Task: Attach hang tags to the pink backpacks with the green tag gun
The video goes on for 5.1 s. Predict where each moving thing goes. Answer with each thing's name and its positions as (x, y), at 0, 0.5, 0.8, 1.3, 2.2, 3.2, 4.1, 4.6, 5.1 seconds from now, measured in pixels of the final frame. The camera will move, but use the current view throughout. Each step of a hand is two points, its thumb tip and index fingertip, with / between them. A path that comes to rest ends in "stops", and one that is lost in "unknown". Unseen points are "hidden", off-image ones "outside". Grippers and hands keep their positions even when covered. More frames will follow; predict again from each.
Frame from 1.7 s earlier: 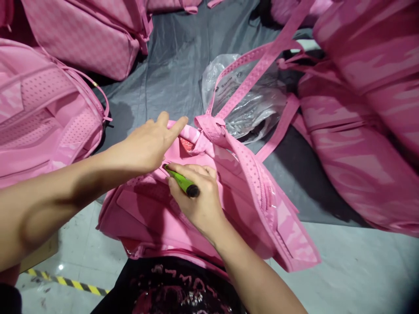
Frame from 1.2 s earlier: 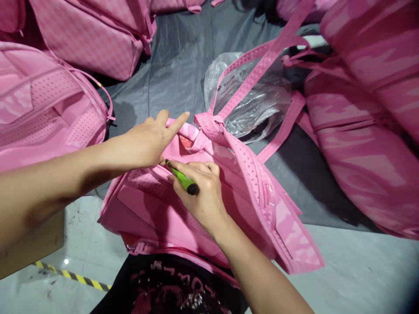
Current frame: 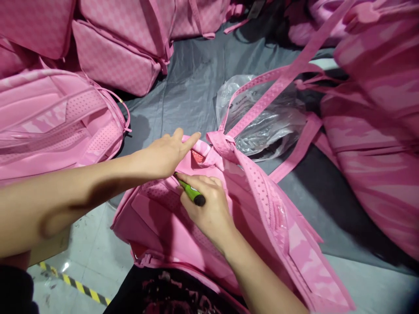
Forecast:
pink camouflage backpack: (213, 225) (211, 224) (210, 224) (209, 224) (192, 226) (196, 227) (193, 267) (190, 245) (185, 244)
green and black pen-shaped tagging tool: (191, 190) (192, 189) (194, 189) (194, 191) (321, 155) (267, 167) (288, 192) (189, 186) (168, 175)
black hang tag: hidden hidden hidden hidden hidden (262, 157) (232, 177) hidden hidden
left hand: (172, 160)/(197, 136) (172, 159)/(197, 136) (172, 160)/(197, 136) (173, 159)/(197, 136) (169, 156)/(193, 137) (167, 165)/(194, 135) (162, 186)/(159, 158) (159, 192)/(150, 165) (156, 189)/(143, 158)
right hand: (185, 189)/(176, 177) (181, 187)/(175, 177) (181, 187)/(176, 177) (181, 188)/(176, 178) (304, 156)/(295, 144) (277, 168)/(266, 163) (252, 184)/(246, 171) (181, 191)/(193, 191) (165, 186)/(166, 188)

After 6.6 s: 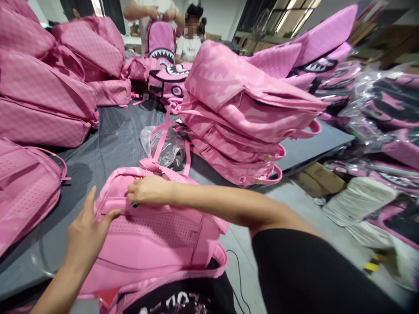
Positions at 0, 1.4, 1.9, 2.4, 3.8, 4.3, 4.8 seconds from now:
pink camouflage backpack: (157, 237) (108, 233) (116, 219) (128, 231) (105, 203) (213, 170) hidden
green and black pen-shaped tagging tool: (135, 203) (207, 255) (188, 203) (194, 243) (210, 179) (275, 217) (326, 170)
left hand: (116, 207)/(94, 188) outside (151, 282)/(166, 237) (58, 169)/(58, 166) (141, 156)/(126, 159) (261, 215)/(272, 205) (335, 174)/(322, 175)
right hand: (137, 199)/(137, 200) (201, 251)/(180, 240) (186, 204)/(176, 196) (202, 238)/(195, 245) (193, 177)/(181, 170) (273, 208)/(265, 205) (328, 211)/(320, 207)

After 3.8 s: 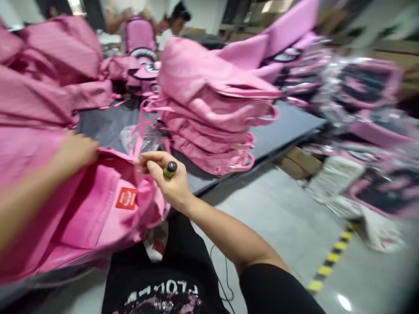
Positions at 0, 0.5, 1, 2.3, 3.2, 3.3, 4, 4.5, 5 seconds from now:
pink camouflage backpack: (82, 202) (184, 163) hidden hidden hidden hidden hidden hidden hidden
green and black pen-shaped tagging tool: (170, 170) (254, 200) (300, 153) (277, 133) stops
left hand: (116, 157)/(102, 161) (236, 200)/(245, 190) (304, 156)/(294, 158) (302, 154)/(301, 155) (294, 167)/(285, 164) (297, 168)/(288, 167) (302, 168)/(287, 167) (303, 169)/(293, 170) (315, 169)/(308, 171)
right hand: (153, 170)/(144, 165) (249, 193)/(243, 192) (301, 191)/(296, 188) (314, 163)/(310, 165) (327, 162)/(317, 163) (326, 161)/(316, 162) (325, 157)/(318, 158) (309, 161)/(301, 161) (317, 149)/(313, 151)

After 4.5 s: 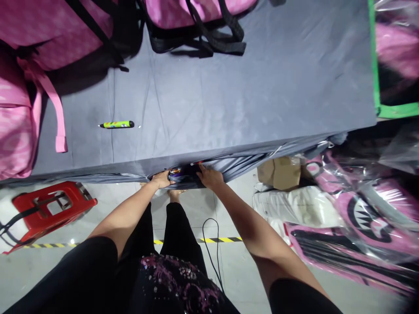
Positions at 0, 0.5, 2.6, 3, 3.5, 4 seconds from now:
left hand: (174, 181)/(172, 174) (177, 189)/(180, 185) (171, 185)/(169, 181) (169, 179)/(166, 180) (169, 176)/(170, 177) (153, 185)/(154, 183)
right hand: (197, 174)/(199, 166) (229, 162)/(230, 160) (177, 180)/(178, 177) (197, 170)/(195, 168) (198, 177)/(192, 169) (181, 185)/(178, 181)

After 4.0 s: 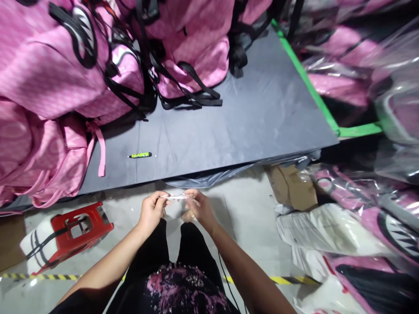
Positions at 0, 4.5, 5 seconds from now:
pink camouflage backpack: hidden outside (11, 181)
left hand: (167, 195)/(168, 195) outside (8, 162)/(15, 154)
right hand: (188, 197)/(186, 194) (12, 164)/(19, 163) (17, 165)/(21, 163)

